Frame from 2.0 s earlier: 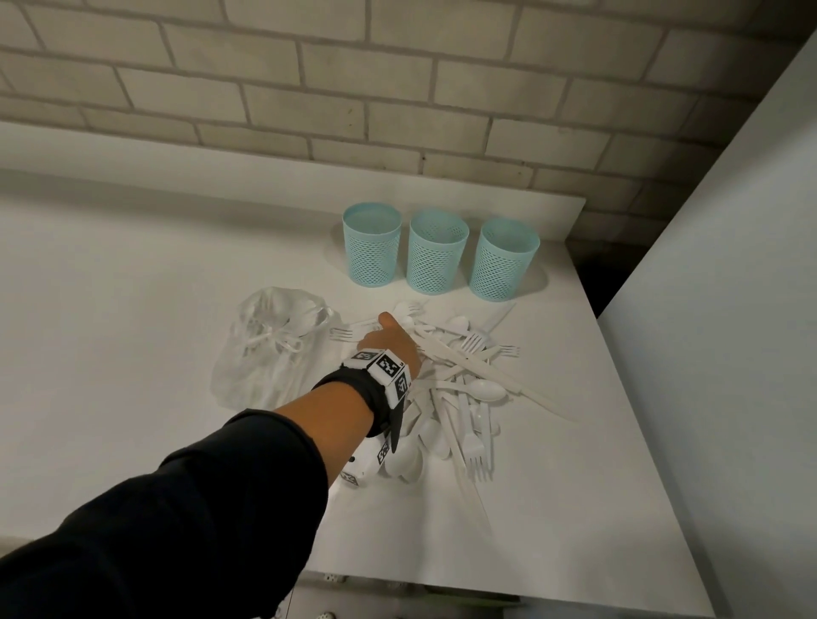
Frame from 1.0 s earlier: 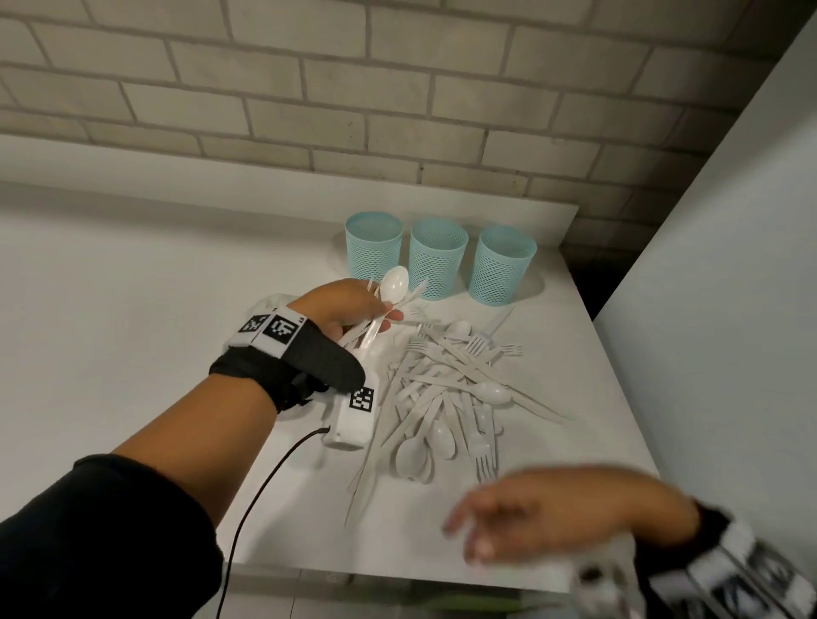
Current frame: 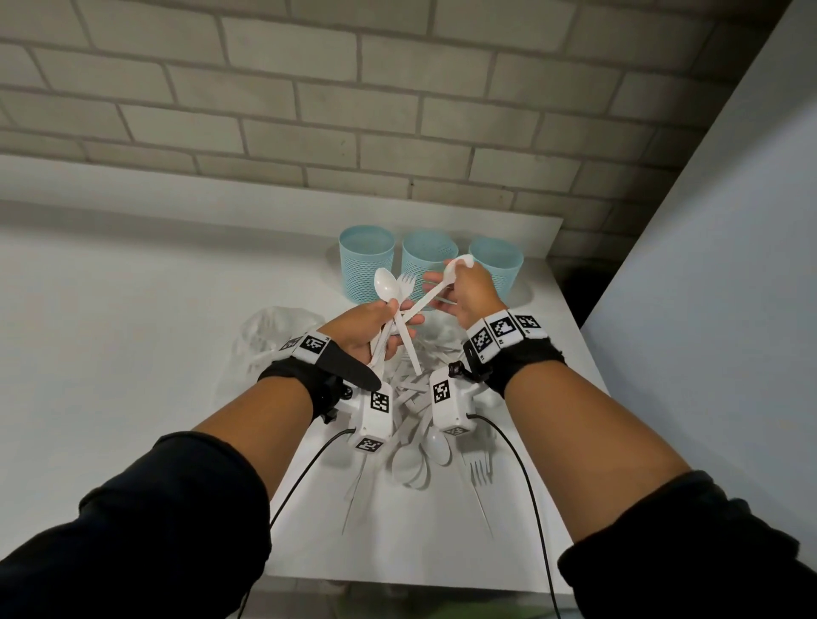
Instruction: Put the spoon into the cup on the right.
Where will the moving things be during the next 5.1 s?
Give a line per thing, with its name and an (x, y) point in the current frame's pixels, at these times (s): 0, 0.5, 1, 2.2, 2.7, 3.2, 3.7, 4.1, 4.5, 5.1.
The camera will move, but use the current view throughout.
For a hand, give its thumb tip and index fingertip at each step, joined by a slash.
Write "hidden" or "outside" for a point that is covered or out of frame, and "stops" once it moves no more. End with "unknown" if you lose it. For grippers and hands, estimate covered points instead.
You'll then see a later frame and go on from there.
white plastic spoon: (431, 294) (448, 295) (449, 277) (501, 256) (476, 249) stops
white plastic spoon: (398, 313) (399, 306) (422, 292) hidden hidden hidden hidden hidden hidden hidden
white plastic fork: (393, 314) (392, 310) (390, 306) (419, 266) (416, 264) (447, 278) (432, 312) (461, 211) (438, 236) (411, 245)
pair of white plastic knives: hidden hidden (378, 315) (404, 285) (399, 292) (379, 323) (378, 314) (365, 300) (356, 285) (356, 269)
left hand: (394, 297)/(412, 306) (401, 295)/(408, 299) (400, 291)/(405, 299) (421, 265)/(437, 259) (417, 256)/(427, 255) (358, 249)/(379, 255) (365, 265)/(370, 253) (362, 273)/(365, 249) (347, 250)/(349, 232) (347, 244)/(351, 235)
right hand: (456, 268)/(442, 263) (420, 261)/(427, 263) (438, 266)/(437, 264) (515, 202)/(520, 211) (404, 232)/(421, 218) (440, 241)/(438, 242) (422, 281)/(413, 282) (454, 206)/(446, 192) (427, 236)/(437, 217) (369, 288)/(367, 307)

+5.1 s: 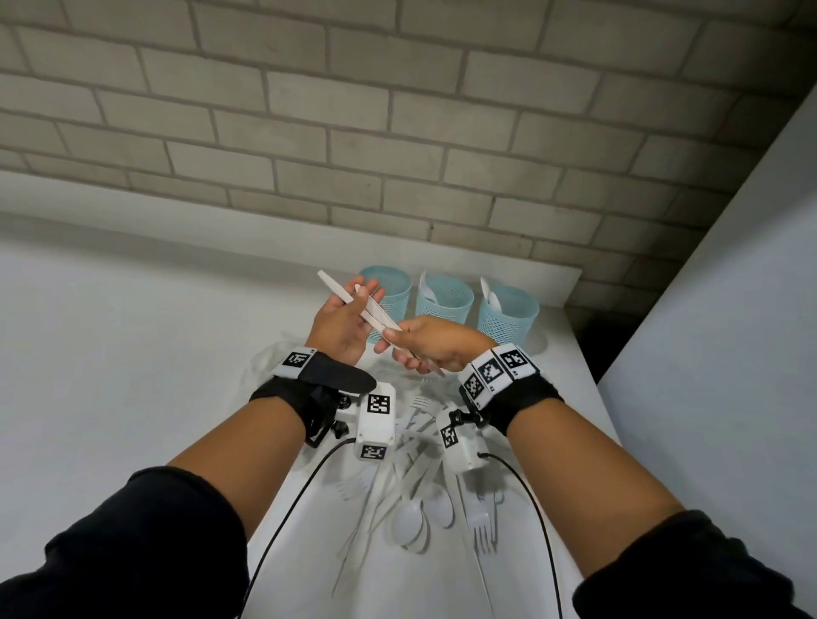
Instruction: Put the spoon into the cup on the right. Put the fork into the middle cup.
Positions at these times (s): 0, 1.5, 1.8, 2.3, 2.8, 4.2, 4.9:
pair of white plastic knives: (370, 310) (416, 234) (396, 266) (366, 281) stops
white plastic knife: hidden hidden hidden hidden hidden (362, 381) (396, 376)
white plastic fork: hidden hidden hidden hidden hidden (404, 368) (437, 348)
few white plastic knives: hidden hidden hidden hidden hidden (480, 396) (499, 361)
left hand: (364, 287)/(368, 277) (379, 382)/(378, 388) (412, 430)/(379, 417) (403, 504)/(379, 422) (409, 453)/(389, 429) (375, 387)/(370, 398) (410, 384)/(413, 389)
right hand: (381, 331)/(378, 351) (410, 239)/(403, 229) (398, 262)/(402, 243) (462, 415)/(479, 396) (488, 445)/(496, 435) (464, 373)/(458, 376) (479, 341)/(469, 335)

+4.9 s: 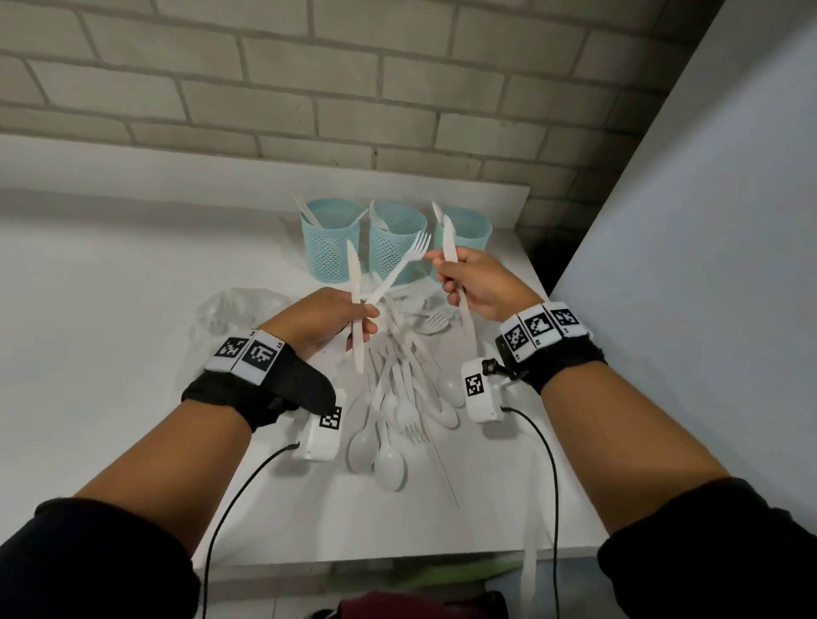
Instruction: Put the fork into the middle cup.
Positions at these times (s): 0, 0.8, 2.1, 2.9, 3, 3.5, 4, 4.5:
white plastic knife: (356, 306) (391, 333) (390, 339) (354, 310) (354, 306) (319, 278) (297, 268) (323, 255)
white plastic fork: (394, 273) (436, 305) (431, 316) (389, 268) (386, 261) (337, 226) (307, 210) (341, 198)
white plastic fork: hidden hidden hidden (343, 350) (342, 346) (323, 318) (307, 299) (329, 292)
few white plastic knives: (457, 281) (527, 398) (479, 356) (433, 284) (428, 277) (400, 197) (347, 179) (347, 188)
left hand: (372, 313)/(375, 317) (406, 340)/(408, 347) (408, 348)/(406, 356) (374, 310)/(379, 313) (374, 302)/(378, 307) (337, 270)/(344, 282) (310, 259)/(320, 262) (340, 251)/(349, 247)
right hand: (436, 263)/(425, 259) (520, 434)/(552, 410) (474, 347)/(469, 356) (428, 257)/(411, 272) (425, 247)/(405, 262) (384, 190)/(372, 188) (329, 174)/(332, 170) (336, 163)/(363, 150)

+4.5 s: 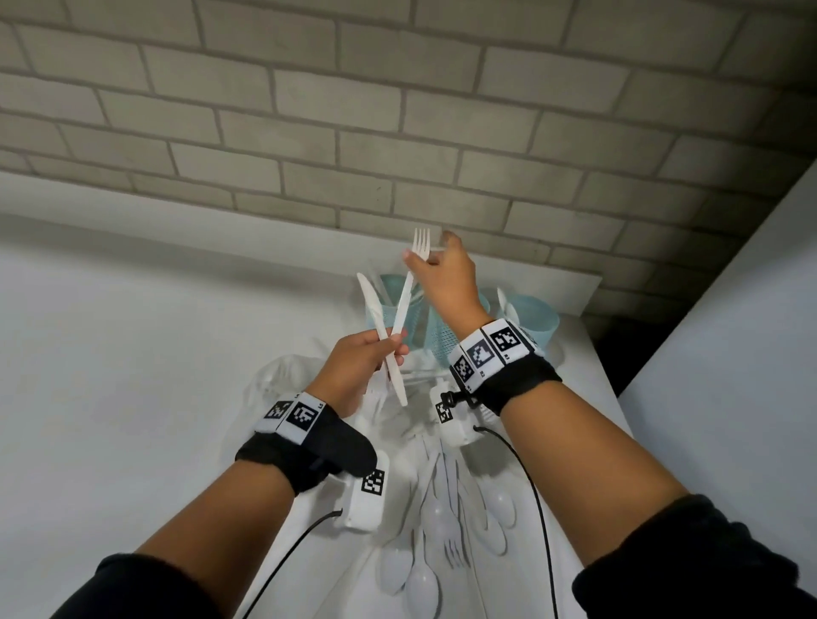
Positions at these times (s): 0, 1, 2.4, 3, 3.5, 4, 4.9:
white plastic knife: (383, 338) (382, 342) (406, 356) (426, 371) (436, 264) (420, 295) hidden
white plastic fork: (408, 283) (479, 370) (476, 278) hidden hidden hidden hidden
white plastic fork: (383, 376) (421, 352) hidden hidden hidden hidden hidden
few white plastic knives: (415, 270) (413, 291) stops
left hand: (400, 336)/(410, 334) (397, 327)/(384, 309) (405, 330)/(417, 325) (433, 339)/(445, 345) (413, 392)/(416, 398) (425, 425)/(398, 382) (414, 390)/(403, 390)
right hand: (408, 250)/(435, 237) (433, 362)/(441, 384) (456, 287)/(468, 270) (412, 315)/(410, 317) (468, 226)/(464, 233) (466, 292)/(461, 295) (478, 420)/(477, 404)

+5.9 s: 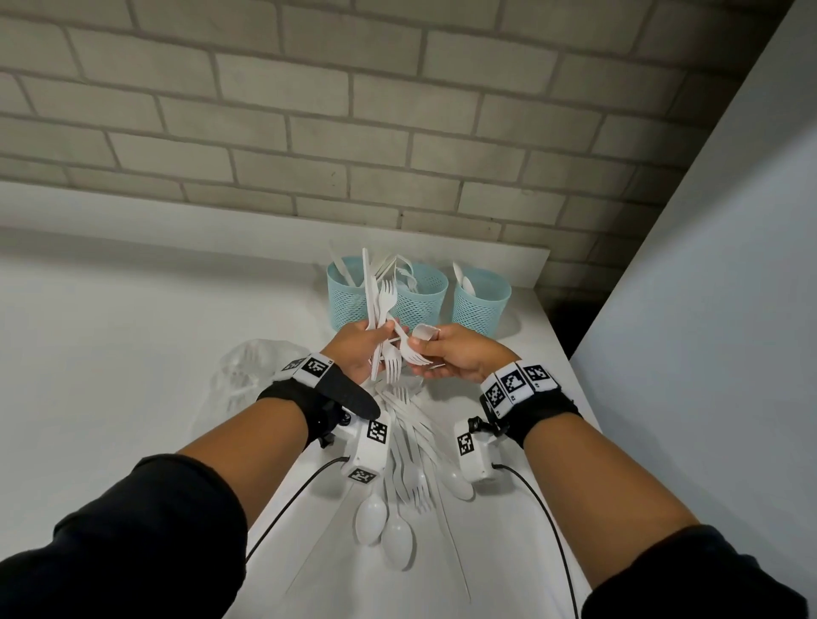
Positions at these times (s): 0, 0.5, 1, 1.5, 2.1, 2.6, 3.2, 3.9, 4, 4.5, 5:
bunch of white plastic forks: (420, 345) (436, 323) (417, 303) (421, 287) (436, 292) (433, 321) (442, 284) (456, 224) (440, 242) (421, 275) (421, 275)
bunch of white plastic forks: (379, 316) (372, 319) (381, 323) (376, 322) (382, 325) (358, 302) (376, 321) (370, 318) (370, 317) (379, 310) (375, 326)
left hand: (393, 326)/(405, 329) (382, 322)/(387, 311) (397, 324)/(404, 314) (395, 308)/(402, 313) (390, 306)/(396, 300) (361, 285)/(371, 287) (390, 308)/(397, 310) (374, 300)/(394, 306) (376, 305)/(393, 304) (386, 309)/(403, 309) (389, 311)/(401, 318)
right hand: (407, 342)/(402, 342) (430, 306)/(416, 323) (387, 300)/(389, 302) (409, 281)/(401, 277) (413, 286)/(405, 298) (401, 338)/(408, 337) (439, 263)/(421, 274) (433, 218)/(429, 229) (417, 236)/(420, 241) (413, 221)/(423, 189) (374, 271)/(401, 301)

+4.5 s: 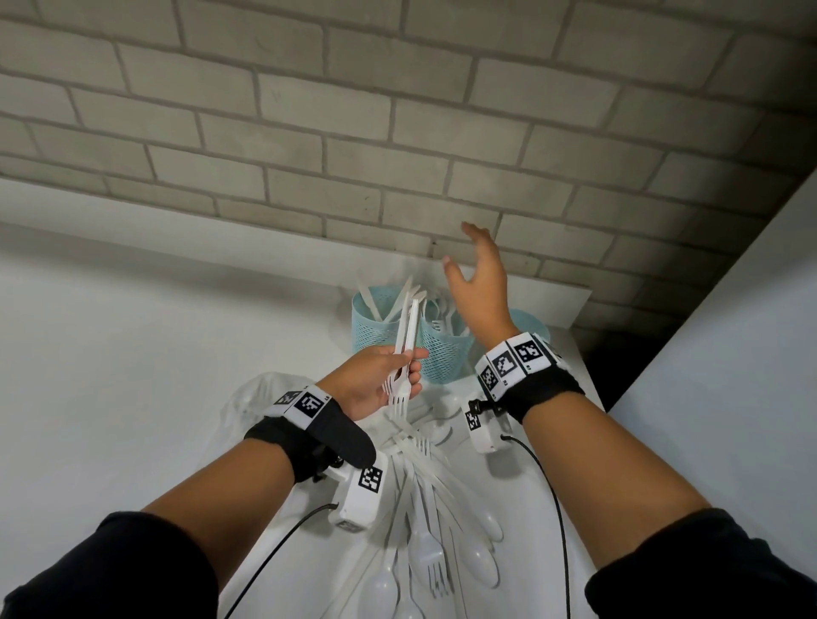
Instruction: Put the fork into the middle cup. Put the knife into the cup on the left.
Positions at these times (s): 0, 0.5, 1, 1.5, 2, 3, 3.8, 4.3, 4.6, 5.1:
bunch of white plastic forks: (405, 351) (399, 370) (394, 334) (500, 287) (462, 295) (444, 319) stops
bunch of white plastic spoons: hidden hidden hidden hidden hidden (452, 479) (461, 477) (453, 439) (465, 418) (429, 381)
white plastic spoon: hidden hidden hidden hidden hidden (416, 430) (412, 420) (404, 422) (404, 408) (409, 396)
left hand: (413, 353)/(431, 354) (417, 358)/(428, 366) (381, 324)/(388, 324) (400, 362)/(397, 366) (400, 441)/(378, 412) (387, 466)/(373, 443) (383, 419)/(389, 432) (374, 416)/(383, 423) (365, 400)/(376, 398) (387, 384)/(400, 393)
right hand: (449, 258)/(462, 224) (404, 312)/(430, 346) (403, 337)/(404, 359) (493, 275)/(480, 276) (446, 302)/(452, 286) (459, 451)/(464, 444) (464, 440)/(464, 451) (435, 447)/(448, 444) (451, 397)/(444, 407) (409, 409)/(410, 393)

